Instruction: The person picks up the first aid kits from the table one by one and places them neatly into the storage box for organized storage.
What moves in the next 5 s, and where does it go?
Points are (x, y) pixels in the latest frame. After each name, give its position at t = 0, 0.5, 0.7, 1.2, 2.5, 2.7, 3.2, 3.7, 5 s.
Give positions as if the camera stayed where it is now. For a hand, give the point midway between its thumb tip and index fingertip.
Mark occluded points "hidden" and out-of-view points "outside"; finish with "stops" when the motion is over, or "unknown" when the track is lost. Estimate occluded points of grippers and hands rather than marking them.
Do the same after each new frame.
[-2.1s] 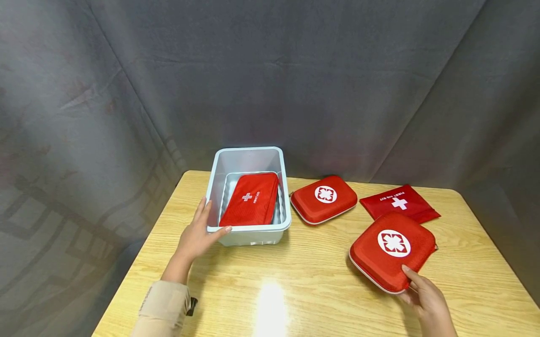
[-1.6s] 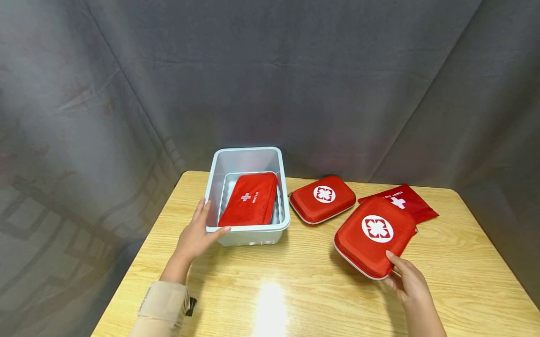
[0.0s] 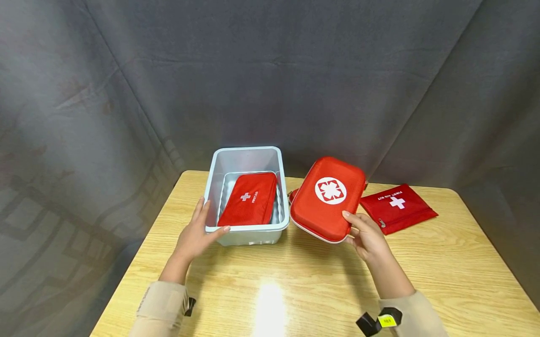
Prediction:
red hard first aid case with round white emblem: (329, 197) (314, 192) (309, 191) (292, 184) (262, 182) (259, 184) (253, 185) (247, 186) (242, 192)
right hand: (350, 216) (336, 210) (330, 208) (314, 199) (282, 194) (279, 193) (272, 194) (266, 195) (257, 197)

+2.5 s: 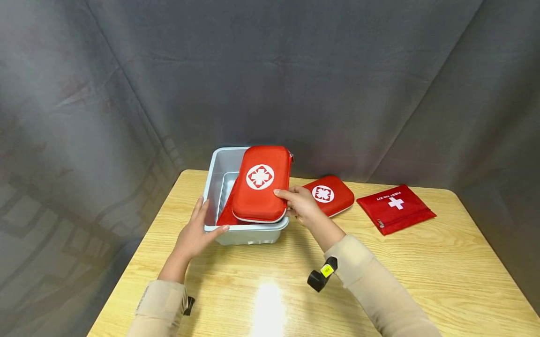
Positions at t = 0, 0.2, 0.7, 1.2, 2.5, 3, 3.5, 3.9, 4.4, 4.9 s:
red hard first aid case with round white emblem: (262, 182) (258, 183) (252, 184) (246, 185) (241, 191) (239, 196) (242, 199) (241, 200) (244, 199) (246, 200)
right hand: (281, 193) (278, 193) (272, 193) (265, 194) (256, 197) (257, 201) (258, 204) (257, 206) (259, 201) (260, 192)

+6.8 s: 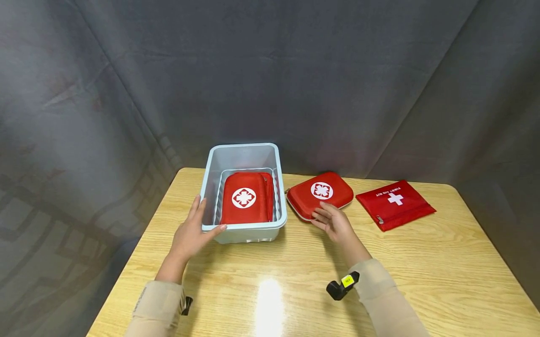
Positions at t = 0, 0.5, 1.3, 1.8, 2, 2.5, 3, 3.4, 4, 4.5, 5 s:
red hard first aid case with round white emblem: (321, 195) (321, 195) (321, 195) (320, 195) (321, 195) (321, 195) (321, 195) (322, 194) (324, 193) (329, 194) (331, 190)
right hand: (324, 204) (334, 208) (327, 208) (325, 206) (326, 206) (327, 206) (329, 206) (332, 205) (334, 204) (339, 205) (343, 201)

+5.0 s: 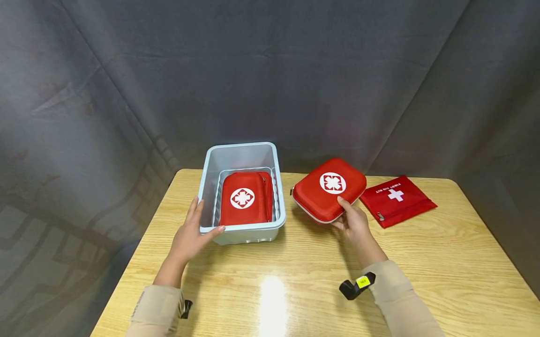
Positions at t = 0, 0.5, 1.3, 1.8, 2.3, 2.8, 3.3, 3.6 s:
red hard first aid case with round white emblem: (330, 188) (330, 183) (316, 177) (305, 175) (295, 175) (285, 173) (272, 171) hidden
right hand: (342, 199) (343, 194) (330, 189) (321, 187) (312, 187) (302, 185) (290, 183) unknown

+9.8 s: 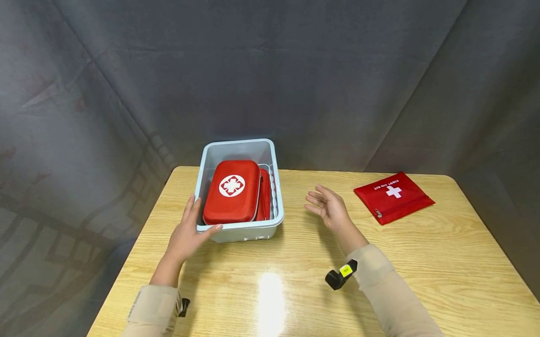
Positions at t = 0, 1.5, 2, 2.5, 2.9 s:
right hand: (320, 187) (366, 208) (382, 211) (395, 215) (400, 217)

